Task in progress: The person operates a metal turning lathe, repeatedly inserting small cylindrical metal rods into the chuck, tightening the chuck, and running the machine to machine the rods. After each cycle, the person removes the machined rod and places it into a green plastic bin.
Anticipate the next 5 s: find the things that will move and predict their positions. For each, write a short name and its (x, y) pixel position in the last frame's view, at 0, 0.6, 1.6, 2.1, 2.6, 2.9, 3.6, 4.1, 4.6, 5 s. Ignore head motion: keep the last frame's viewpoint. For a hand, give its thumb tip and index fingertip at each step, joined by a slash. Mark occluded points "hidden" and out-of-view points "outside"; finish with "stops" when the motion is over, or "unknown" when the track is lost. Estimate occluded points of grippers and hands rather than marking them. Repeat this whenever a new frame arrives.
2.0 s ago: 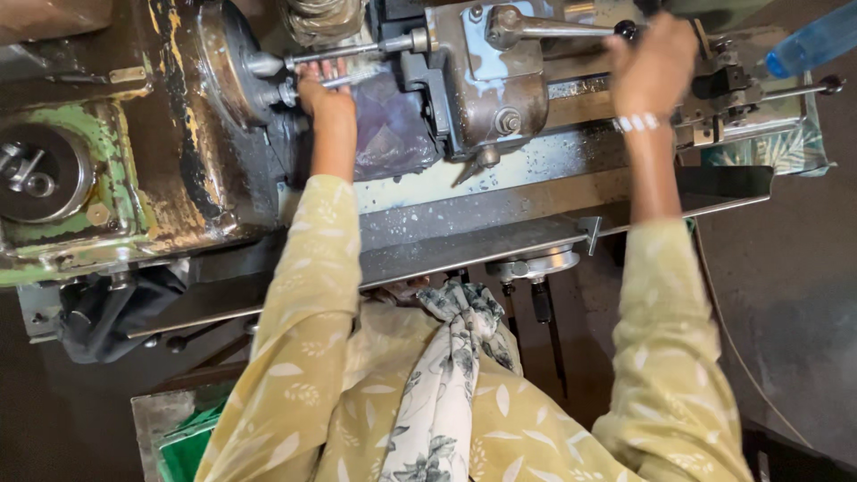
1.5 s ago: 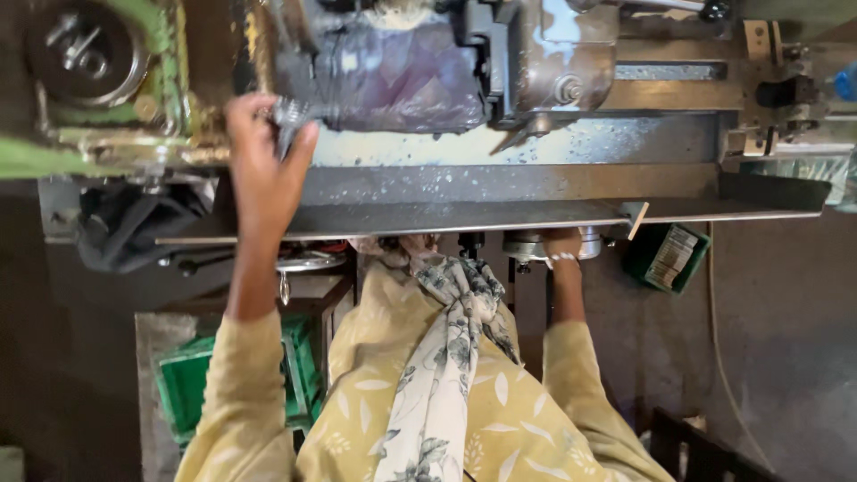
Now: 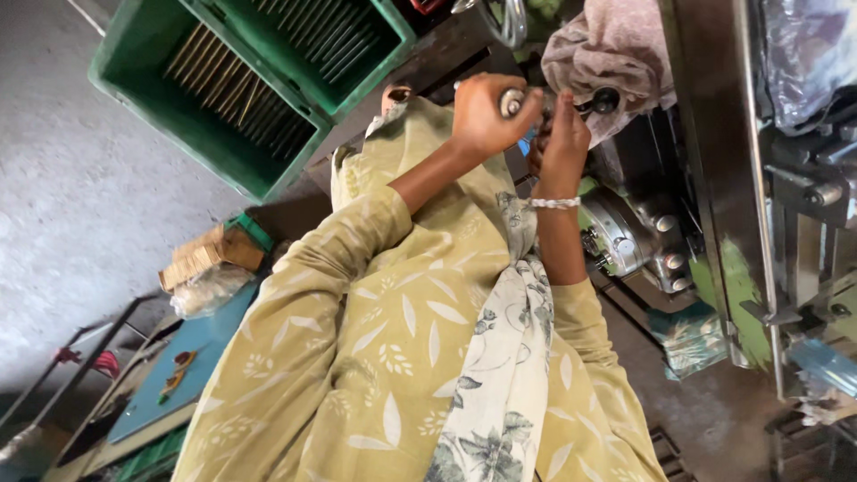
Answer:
small steel rod: (512, 103) (437, 145) hidden hidden hidden hidden hidden hidden hidden hidden
small steel rod: hidden hidden hidden hidden hidden (384, 74) (536, 109) (435, 159) (423, 103) (431, 92)
ring-shaped metal drive dog: (513, 103) (496, 63) (577, 189) (551, 193) (525, 197) (475, 111) (551, 110) (499, 103) (436, 83) (443, 72)
small metal key wrench: (549, 107) (530, 85) hidden hidden hidden (516, 127) (570, 131) (516, 122) (499, 126) (510, 111)
left hand: (537, 94)/(523, 97) (469, 66)/(472, 95) (239, 88)/(228, 84) unknown
right hand: (571, 100)/(556, 132) (525, 80)/(534, 75) (588, 187)/(595, 191) (555, 221)/(563, 218) (536, 194)/(542, 192) (504, 119)/(509, 115) (570, 135)/(582, 129) (507, 126)/(521, 115) (488, 132)/(505, 124) (505, 122)/(516, 113)

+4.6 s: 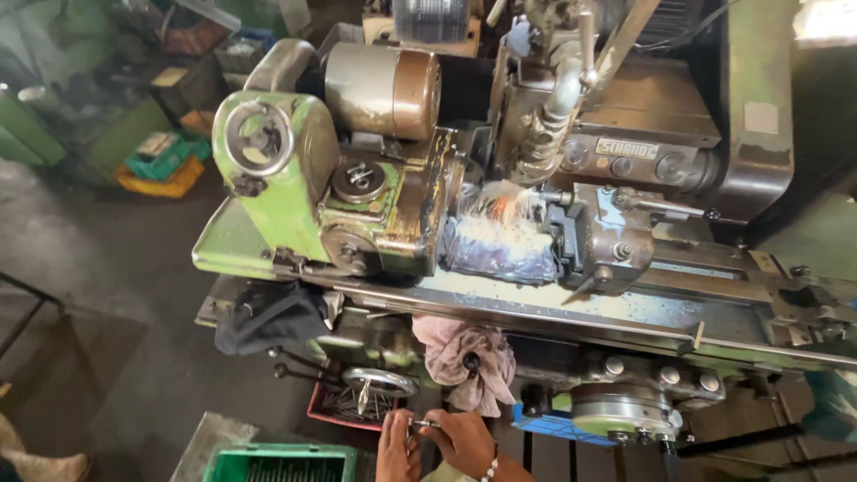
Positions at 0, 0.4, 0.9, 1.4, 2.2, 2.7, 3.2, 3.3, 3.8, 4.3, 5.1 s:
tailstock lever with black knob: (666, 206) (666, 206) (666, 206) (666, 206) (666, 206) (666, 206) (666, 206) (666, 206) (666, 206) (681, 246) (687, 248)
small steel rod: hidden hidden (564, 177) (564, 177) (564, 177) (564, 177) (564, 177) (564, 177) (564, 177) (564, 177) (609, 150)
small steel rod: (408, 439) (418, 421) (443, 406) (476, 386) (530, 307) (550, 268) (567, 261) (574, 257) (610, 250) (542, 242) (539, 202)
ring-shaped metal drive dog: (410, 422) (418, 405) (439, 373) (466, 333) (544, 261) (559, 251) (577, 244) (585, 239) (624, 233) (514, 220) (522, 192)
ring-shaped metal drive dog: hidden hidden hidden hidden (530, 181) (530, 181) (530, 181) (530, 181) (530, 181) (530, 181) (568, 161)
small metal key wrench: (427, 423) (431, 411) (449, 387) (466, 361) (535, 322) (542, 326) (567, 313) (575, 312) (619, 305) hidden hidden
left hand: (397, 414)/(410, 416) (402, 404)/(413, 407) (457, 413)/(451, 402) (441, 362)/(443, 367) (517, 315)/(513, 310) (544, 326)/(531, 313) (554, 315)/(539, 329) (557, 314)/(540, 327) (609, 294)/(593, 305) (499, 242)/(497, 241) (492, 216)/(488, 218)
right hand: (423, 431)/(429, 420) (432, 419)/(437, 410) (465, 399)/(468, 419) (469, 371)/(465, 354) (533, 326)/(536, 316) (541, 340)/(561, 333) (555, 318)/(581, 308) (562, 315)/(596, 316) (626, 302)/(628, 331) (692, 277)/(716, 271) (722, 285)/(727, 282)

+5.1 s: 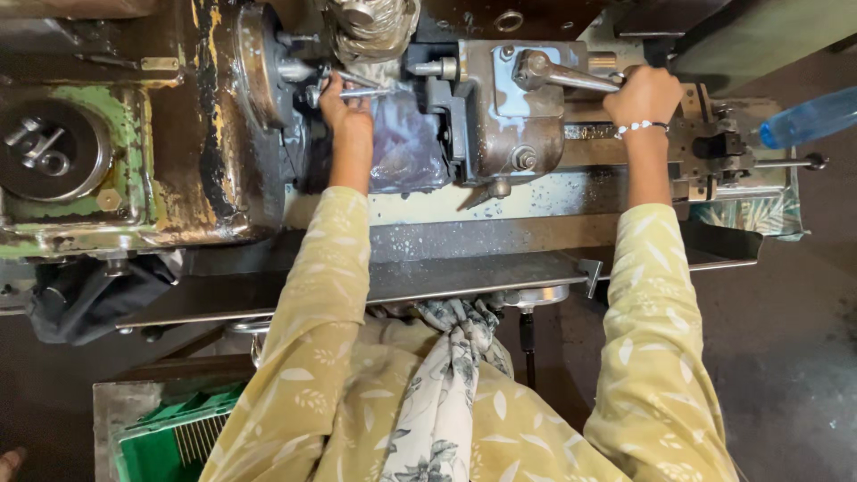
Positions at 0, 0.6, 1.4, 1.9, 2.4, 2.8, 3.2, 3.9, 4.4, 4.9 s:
tailstock lever with black knob: (578, 78) (589, 77) (573, 79) (571, 71) (569, 83) (598, 85) (598, 85) hidden hidden hidden
small steel rod: (359, 92) (369, 89) (364, 65) (357, 62) (369, 72) (354, 106) (59, 467) outside (246, 471) outside
small steel rod: (359, 79) (372, 78) (367, 59) (359, 58) (364, 72) (380, 78) (380, 78) hidden hidden hidden
ring-shaped metal drive dog: (313, 95) (318, 96) (320, 93) (312, 90) (325, 100) (303, 99) (37, 474) outside outside (213, 471)
small metal key wrench: hidden hidden hidden hidden hidden hidden hidden (337, 334) (338, 348) (338, 363)
left hand: (333, 68)/(329, 71) (346, 70)/(345, 69) (338, 68)/(338, 66) (336, 73)/(336, 70) (333, 80)/(335, 79) (328, 85)/(342, 75) (362, 131)/(352, 123) (300, 357)/(303, 362) (316, 384)/(304, 395) (309, 366)/(342, 374)
right hand: (624, 94)/(629, 88) (638, 92)/(642, 84) (618, 107)/(631, 106) (607, 100)/(623, 99) (606, 101)/(621, 91) (745, 174)/(728, 184) (531, 288)/(528, 286) (355, 329)/(348, 340) (347, 351)/(365, 374) (331, 366)/(337, 354)

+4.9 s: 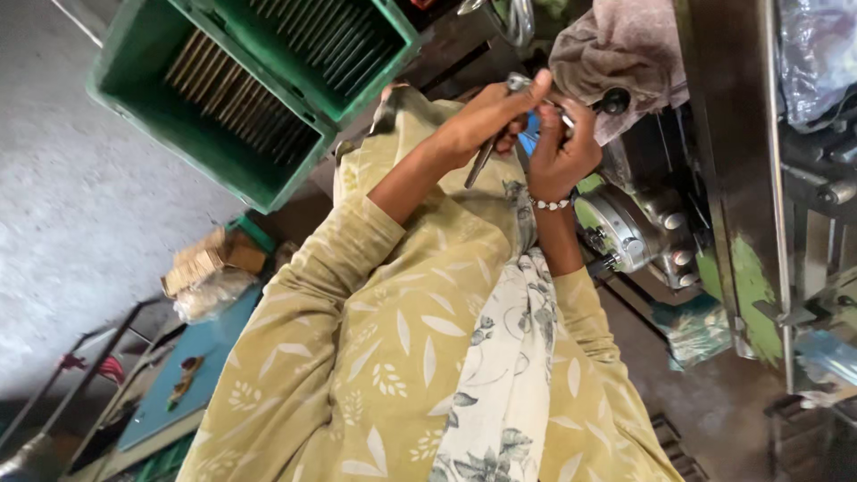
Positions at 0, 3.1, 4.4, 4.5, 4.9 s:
small steel rod: hidden hidden (601, 130) (604, 133) (621, 132)
ring-shaped metal drive dog: (518, 84) (496, 124) (599, 125) (601, 132) (621, 132)
small metal key wrench: (560, 114) (529, 134) hidden hidden (614, 148)
left hand: (540, 86)/(527, 124) (348, 77)/(345, 70) (587, 150)/(640, 92) (591, 165)/(640, 100) (597, 160)/(669, 106)
right hand: (556, 109)/(563, 105) (518, 125)/(525, 125) (633, 138)/(594, 144) (632, 144)/(593, 151) (647, 164)/(599, 166)

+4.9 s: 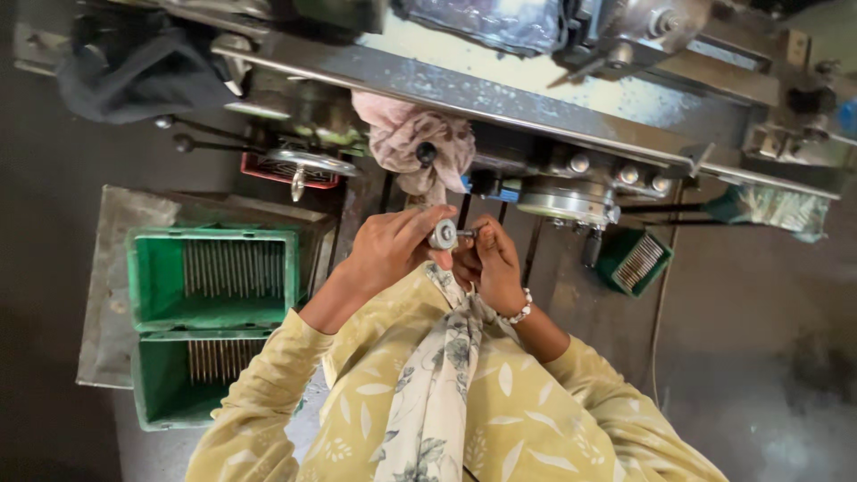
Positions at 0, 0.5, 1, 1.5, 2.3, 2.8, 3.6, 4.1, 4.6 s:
small steel rod: (443, 234) (475, 223) (549, 198) (810, 11) outside outside outside outside outside
ring-shaped metal drive dog: (443, 234) (489, 196) (619, 89) outside outside outside outside outside outside
small metal key wrench: (467, 233) (455, 199) (441, 161) (491, 148) hidden hidden hidden hidden hidden
left hand: (451, 254)/(450, 207) (430, 243)/(435, 220) (418, 156)/(414, 164) (464, 151)/(450, 150) (481, 2)/(480, 25) outside outside outside outside
right hand: (492, 229)/(473, 247) (441, 225)/(445, 240) (443, 176)/(448, 158) (491, 154)/(505, 140) outside/(648, 3) (668, 36)/(679, 34) (691, 19)/(695, 9) (682, 34)/(684, 26) (674, 35)/(677, 31)

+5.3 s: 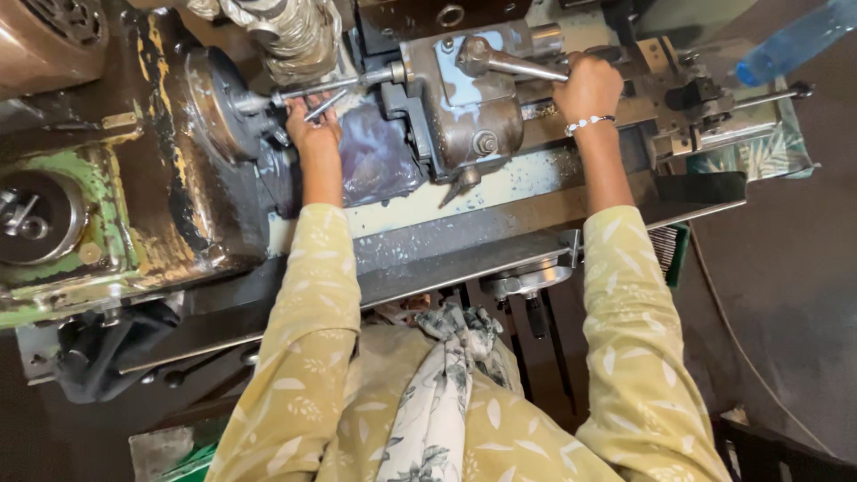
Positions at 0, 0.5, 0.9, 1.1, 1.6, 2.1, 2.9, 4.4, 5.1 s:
tailstock lever with black knob: (528, 67) (564, 250) (564, 250) (564, 250) (564, 250) (564, 250) (564, 250) hidden hidden
small steel rod: (325, 104) (310, 151) (121, 314) (28, 465) (230, 421) (266, 461) outside (333, 451) (252, 392)
small steel rod: (321, 88) (293, 150) (293, 150) (293, 150) (293, 150) hidden hidden hidden hidden
ring-shaped metal drive dog: (284, 131) (251, 164) (94, 318) (17, 475) (217, 445) outside outside outside hidden
ring-shaped metal drive dog: (279, 99) (241, 155) (241, 155) (241, 155) hidden hidden hidden hidden hidden
small metal key wrench: hidden hidden hidden hidden hidden (323, 366) (306, 387) (297, 424) hidden
left hand: (288, 100)/(290, 96) (283, 125)/(275, 121) (167, 260)/(153, 261) (79, 389)/(91, 390) (259, 365)/(262, 371) (301, 394)/(295, 396) (280, 415)/(280, 427) (293, 373)/(316, 388) (281, 366)/(269, 357)
right hand: (561, 83)/(570, 75) (678, 138)/(675, 123) (494, 265)/(497, 257) (484, 248)/(488, 237) (341, 324)/(338, 330) (331, 358)/(330, 366) (312, 376)/(317, 393) (287, 435)/(288, 419) (467, 335)/(473, 328)

